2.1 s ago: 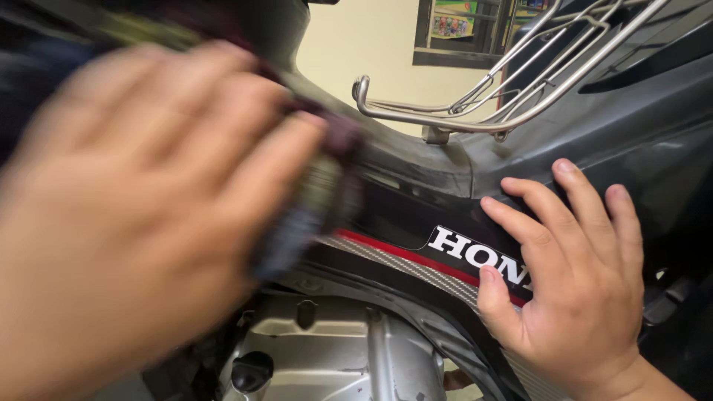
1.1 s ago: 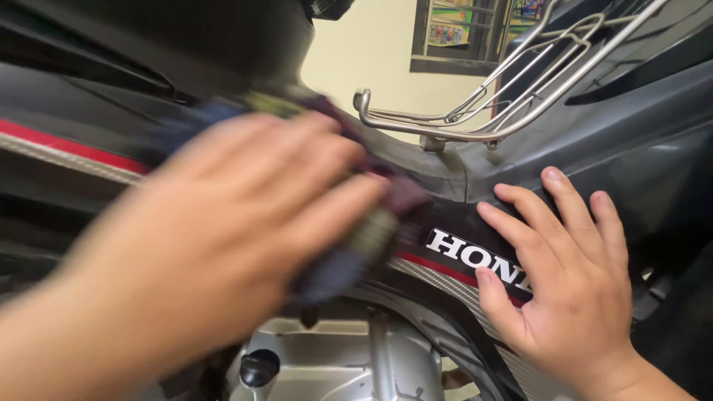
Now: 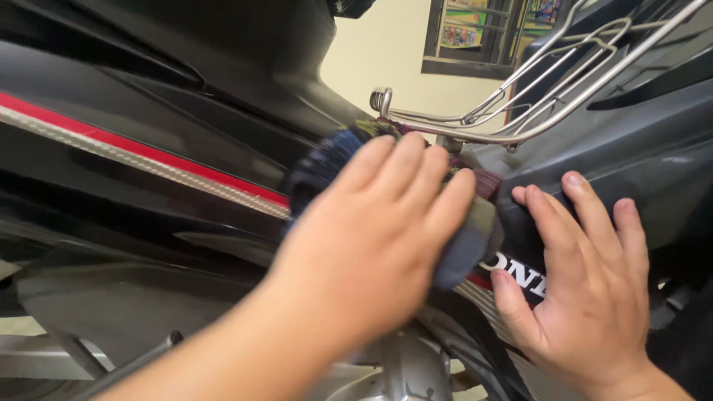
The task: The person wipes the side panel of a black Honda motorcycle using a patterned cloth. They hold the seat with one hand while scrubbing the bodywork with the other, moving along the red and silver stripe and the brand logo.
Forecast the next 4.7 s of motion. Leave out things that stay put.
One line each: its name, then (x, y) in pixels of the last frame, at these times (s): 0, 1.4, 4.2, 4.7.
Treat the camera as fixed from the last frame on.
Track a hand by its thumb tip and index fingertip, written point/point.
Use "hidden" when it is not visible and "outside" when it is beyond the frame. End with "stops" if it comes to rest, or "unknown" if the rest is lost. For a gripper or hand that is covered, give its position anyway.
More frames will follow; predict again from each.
multicolored patterned cloth: (396, 200) (223, 138) (255, 143) (251, 141)
left hand: (441, 244)/(468, 179) (353, 254)/(431, 180) (261, 211)/(338, 142) (293, 217)/(343, 125)
right hand: (504, 276)/(536, 201) (508, 275)/(512, 223) unknown

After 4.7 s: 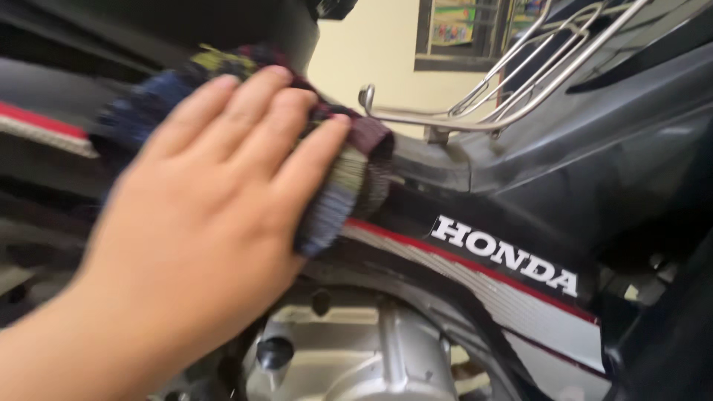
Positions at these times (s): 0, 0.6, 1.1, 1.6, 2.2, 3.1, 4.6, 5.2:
multicolored patterned cloth: (254, 150) (370, 195) (336, 199) (256, 184) (230, 169) (383, 202) (325, 200) (370, 219)
left hand: (299, 223)/(343, 129) (425, 229)/(449, 175) (385, 262)/(432, 185) (353, 265)/(409, 194) (315, 249)/(374, 180) (492, 308)/(463, 180) (377, 305)/(397, 188) (419, 316)/(454, 207)

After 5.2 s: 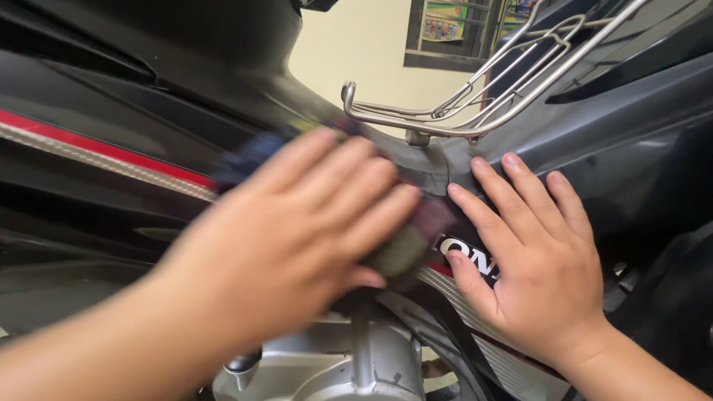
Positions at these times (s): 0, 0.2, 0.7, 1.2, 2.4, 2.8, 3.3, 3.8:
multicolored patterned cloth: (340, 206) (215, 155) (276, 169) (384, 203) (346, 230) (200, 159) (260, 178) (380, 211)
left hand: (380, 296)/(415, 199) (317, 256)/(326, 152) (353, 242)/(318, 157) (452, 261)/(410, 202) (354, 301)/(411, 259) (304, 279)/(312, 165) (344, 248)/(320, 150) (440, 272)/(409, 199)
right hand: (454, 253)/(456, 197) (452, 250)/(454, 195) (455, 251)/(458, 197) (476, 259)/(471, 186) (465, 255)/(462, 196) (463, 255)/(462, 198) (465, 256)/(465, 196) (469, 258)/(470, 197)

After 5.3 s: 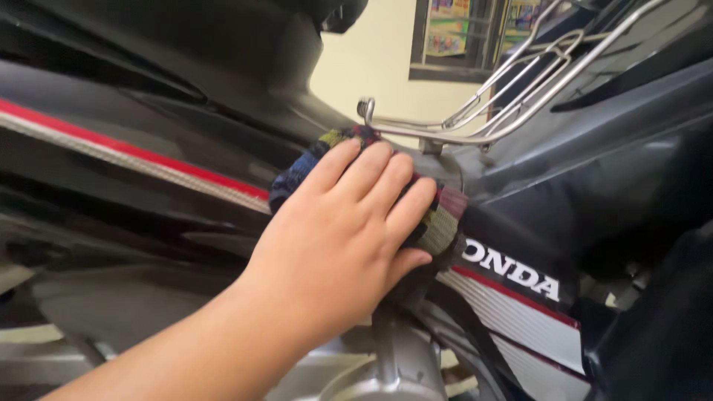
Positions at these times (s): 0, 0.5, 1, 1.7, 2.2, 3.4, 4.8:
multicolored patterned cloth: (373, 206) (379, 211) (333, 194) (379, 206) (323, 195) (307, 191) (418, 221)
left hand: (431, 265)/(425, 189) (431, 271)/(427, 196) (417, 244)/(394, 170) (459, 246)/(421, 205) (402, 235)/(366, 182) (383, 215)/(343, 171) (482, 252)/(447, 208)

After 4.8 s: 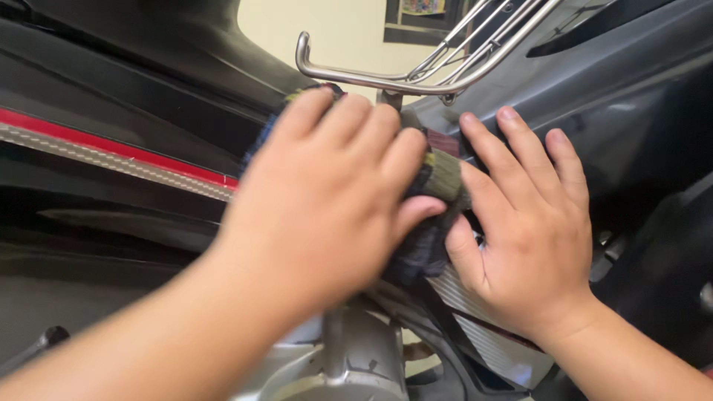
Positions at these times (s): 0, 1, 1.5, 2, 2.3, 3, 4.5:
multicolored patterned cloth: (368, 178) (228, 125) (182, 117) (231, 139) (358, 177) (376, 177) (207, 127)
left hand: (444, 212)/(402, 160) (348, 180)/(285, 113) (338, 187)/(288, 111) (322, 200)/(288, 109) (434, 209)/(380, 151) (438, 205)/(393, 150) (296, 171)/(264, 87)
right hand: (458, 222)/(457, 176) (452, 215)/(445, 164) (452, 217)/(445, 167) (454, 218)/(446, 167) (453, 223)/(453, 172) (458, 223)/(458, 173) (461, 220)/(451, 166)

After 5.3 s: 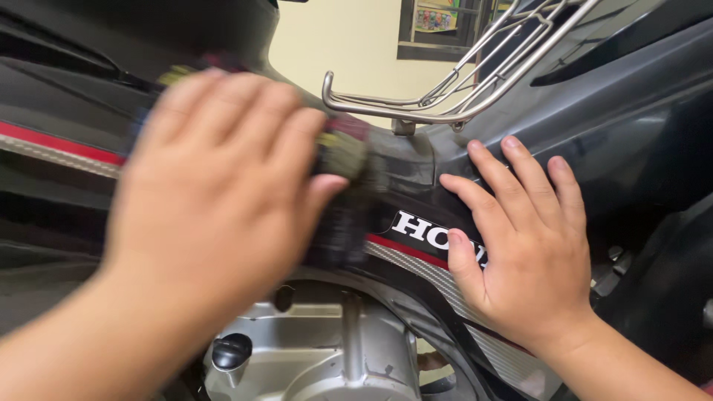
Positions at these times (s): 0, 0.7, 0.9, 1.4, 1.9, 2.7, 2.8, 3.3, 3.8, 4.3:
multicolored patterned cloth: (267, 156) (351, 189) (342, 189) (380, 194) (351, 183) (339, 189) (246, 155) (354, 190) (354, 185) (176, 125)
left hand: (350, 192)/(317, 131) (424, 214)/(379, 172) (399, 219)/(367, 177) (450, 215)/(408, 181) (415, 202)/(382, 169) (392, 211)/(363, 167) (299, 181)/(286, 113) (404, 285)/(425, 181) (438, 265)/(418, 168) (288, 211)/(269, 115)
right hand: (456, 236)/(449, 188) (456, 236)/(455, 186) (456, 234)/(451, 187) (460, 241)/(468, 196) (460, 236)/(457, 186) (458, 237)/(454, 186) (457, 236)/(454, 188) (461, 241)/(460, 192) (462, 242)/(458, 190) (454, 236)/(455, 188)

